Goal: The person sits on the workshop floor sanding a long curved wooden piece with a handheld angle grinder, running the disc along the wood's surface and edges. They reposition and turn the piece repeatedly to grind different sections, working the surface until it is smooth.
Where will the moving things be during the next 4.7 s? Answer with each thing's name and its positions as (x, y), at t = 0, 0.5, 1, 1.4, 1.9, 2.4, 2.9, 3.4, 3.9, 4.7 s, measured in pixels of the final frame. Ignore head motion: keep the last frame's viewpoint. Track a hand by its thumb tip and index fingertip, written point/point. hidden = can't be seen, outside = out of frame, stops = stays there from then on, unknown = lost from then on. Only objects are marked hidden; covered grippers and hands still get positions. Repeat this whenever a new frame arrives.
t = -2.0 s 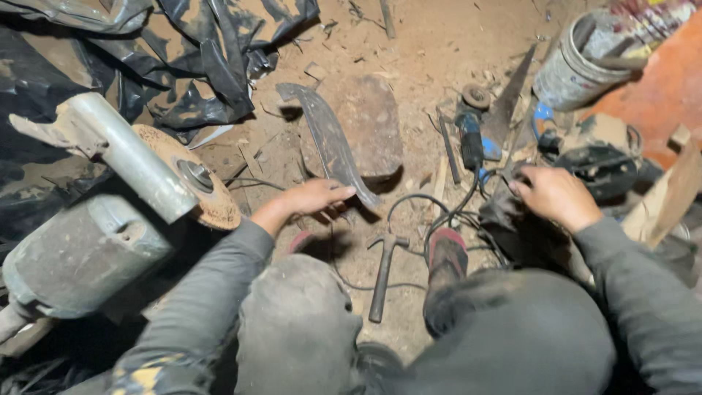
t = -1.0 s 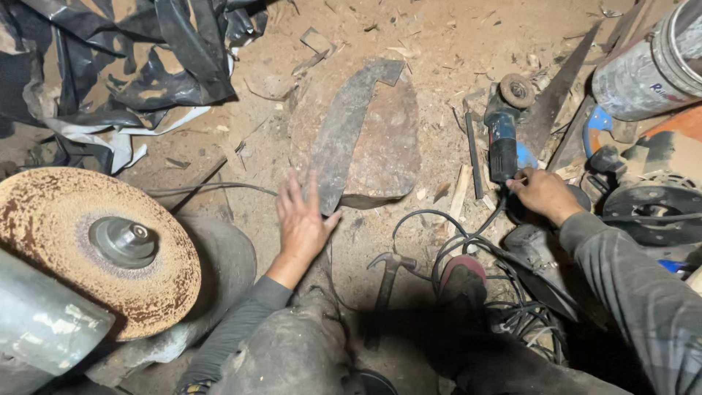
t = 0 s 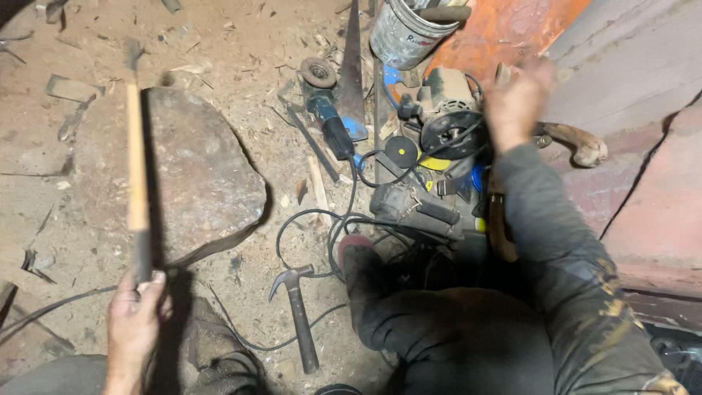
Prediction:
curved wooden piece with weathered grey face: (137, 165) (186, 179) (201, 181) (198, 179) (143, 171) (180, 187) (186, 181) (188, 174) (178, 186) (182, 177)
pale curved wooden piece: (502, 79) (511, 133) (336, 95) (180, 160) (253, 111) (225, 135) stops
blue corded angle grinder: (327, 110) (327, 110) (327, 110) (327, 110) (327, 110) (323, 99) (333, 110) (360, 107) (293, 163) (305, 159)
left hand: (170, 277)/(155, 254) (214, 268)/(231, 267) (209, 248)/(224, 255) (221, 240)/(245, 237) (158, 268)/(138, 247) (190, 291)/(144, 253) (189, 280)/(176, 273) (203, 268)/(145, 262) (327, 256)/(311, 225) (196, 269)/(152, 262)
right hand: (490, 83)/(517, 62) (487, 153)/(511, 150) (361, 147)/(366, 100) (216, 226)/(239, 174) (314, 155)/(321, 106) (311, 124)/(337, 101) (328, 118)/(323, 121) (368, 119)/(330, 116) (307, 159)/(278, 157) (278, 193)/(277, 125)

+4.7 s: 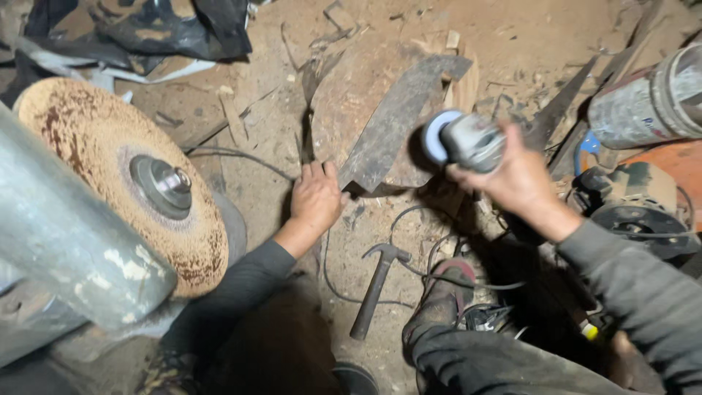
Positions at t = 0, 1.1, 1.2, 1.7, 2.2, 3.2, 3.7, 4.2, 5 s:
curved wooden piece with weathered grey face: (392, 118) (389, 133) (388, 133) (388, 131) (386, 137) (386, 135) (388, 137) (379, 138) (376, 146)
blue corded angle grinder: (494, 162) (413, 195) (406, 207) (409, 192) (472, 105) (491, 100) (488, 105) (443, 146) (405, 133)
left hand: (343, 193)/(325, 166) (322, 211)/(323, 197) (324, 211)/(323, 196) (318, 211)/(320, 195) (319, 202)/(323, 191) (321, 204)/(326, 184) (316, 206)/(322, 195) (318, 208)/(321, 196) (326, 211)/(326, 198)
right hand: (456, 176)/(495, 122) (399, 226)/(418, 177) (395, 237)/(408, 188) (395, 230)/(412, 180) (436, 124)/(476, 89) (460, 108)/(503, 84) (459, 112)/(501, 81) (407, 177)/(437, 130) (392, 168)/(420, 117)

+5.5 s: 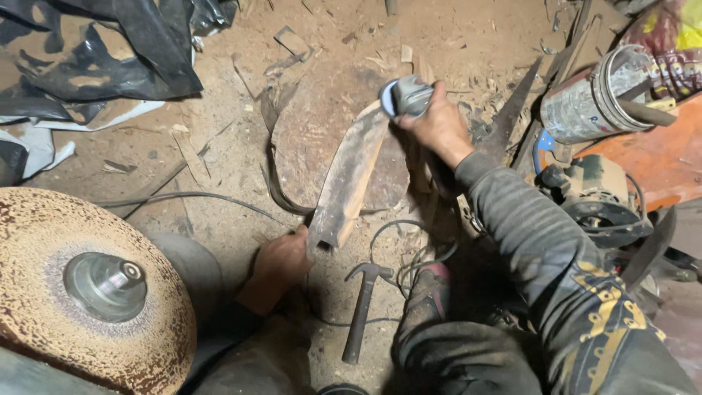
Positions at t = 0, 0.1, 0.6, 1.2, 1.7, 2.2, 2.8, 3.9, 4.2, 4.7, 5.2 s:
blue corded angle grinder: (422, 118) (437, 118) (408, 119) (390, 158) (442, 120) (438, 122) (428, 123) (439, 122) (436, 123) (430, 130) (427, 129)
left hand: (307, 252)/(301, 231) (308, 256)/(300, 231) (310, 248)/(303, 241) (316, 261)/(303, 245) (313, 260)/(298, 243) (314, 257)/(304, 244) (311, 260)/(302, 245) (315, 259)/(306, 238) (318, 253)/(308, 234) (313, 259)/(303, 244) (306, 257)/(299, 249)
right hand: (402, 123)/(437, 88) (414, 116)/(455, 85) (388, 126)/(422, 91) (369, 170)/(395, 124) (422, 108)/(471, 87) (413, 119)/(453, 91) (404, 120)/(446, 91) (418, 115)/(459, 91) (414, 116)/(455, 90) (414, 127)/(452, 98) (404, 127)/(440, 98)

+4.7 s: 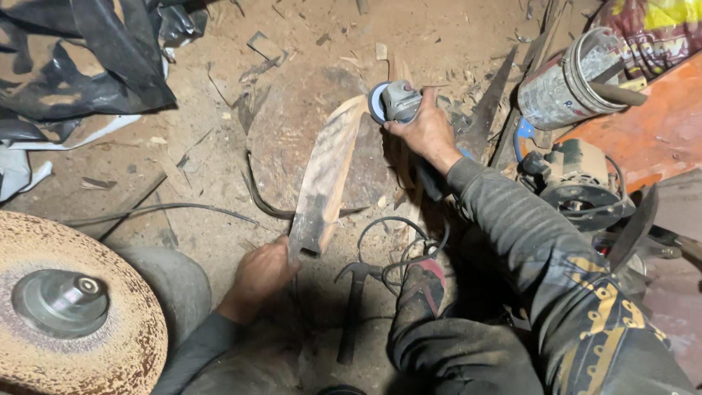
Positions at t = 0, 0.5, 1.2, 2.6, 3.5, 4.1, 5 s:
blue corded angle grinder: (408, 126) (404, 125) (375, 169) (372, 193) (375, 192) (361, 244) (363, 251)
right hand: (391, 124)/(427, 93) (381, 124)/(415, 94) (359, 192)/(380, 146) (355, 218)/(370, 168) (362, 211)/(382, 165) (355, 264)/(358, 208) (354, 276)/(358, 220)

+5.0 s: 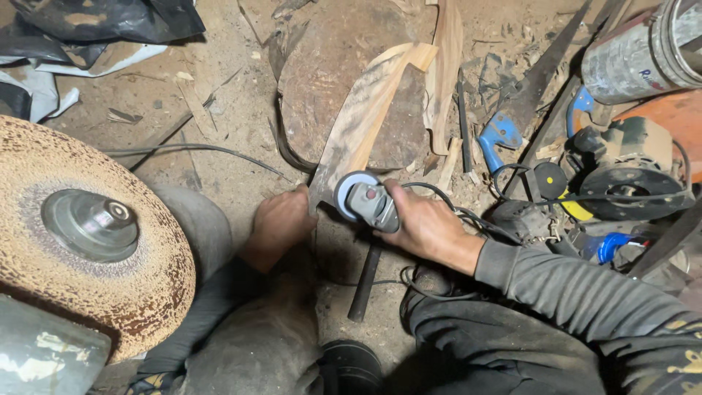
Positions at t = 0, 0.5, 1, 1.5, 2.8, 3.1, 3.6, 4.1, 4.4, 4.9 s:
blue corded angle grinder: (389, 213) (428, 95) (375, 169) (447, 73) (447, 71) (370, 143) (455, 79) (426, 85) (407, 101) (422, 87)
left hand: (310, 217)/(300, 200) (307, 213)/(301, 202) (313, 205)/(301, 205) (310, 213)/(301, 204) (312, 223)/(308, 205) (313, 218)/(304, 215) stops
right hand: (378, 238)/(388, 180) (406, 103)/(444, 58) (366, 195)/(377, 144) (423, 72)/(472, 36) (418, 65)/(467, 28) (357, 166)/(373, 111) (429, 78)/(475, 41) (406, 90)/(445, 48) (384, 117)/(422, 67) (398, 94)/(438, 52)

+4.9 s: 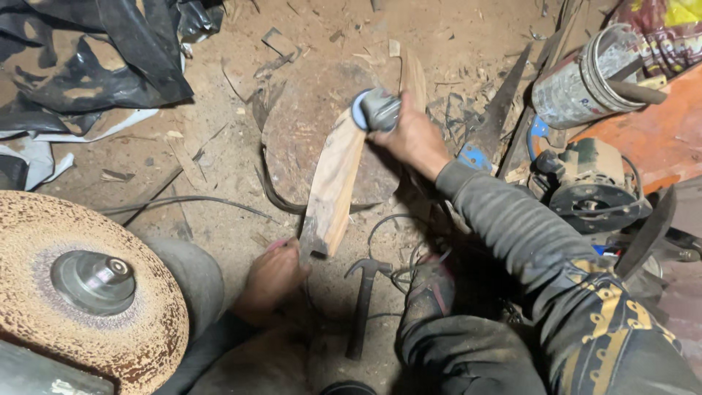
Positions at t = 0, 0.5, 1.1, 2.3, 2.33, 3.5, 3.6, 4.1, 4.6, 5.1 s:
blue corded angle grinder: (393, 128) (351, 164) (410, 120) (412, 116) (414, 115) (374, 180) (386, 153) (426, 125) (392, 145) (418, 123)
left hand: (306, 265)/(296, 254) (304, 264)/(294, 253) (309, 261)/(300, 251) (306, 263)/(296, 255) (305, 263)/(296, 254) (306, 264)/(299, 255) (305, 265)/(297, 255) (304, 262)/(296, 255) (304, 263)/(296, 256) (325, 272)/(325, 252)
right hand: (372, 136)/(403, 98) (343, 184)/(356, 138) (388, 123)/(426, 93) (389, 117)/(426, 88) (390, 118)/(426, 88) (360, 201)/(375, 156) (367, 169)/(394, 126) (404, 122)/(442, 98) (372, 156)/(401, 113) (394, 123)/(429, 90)

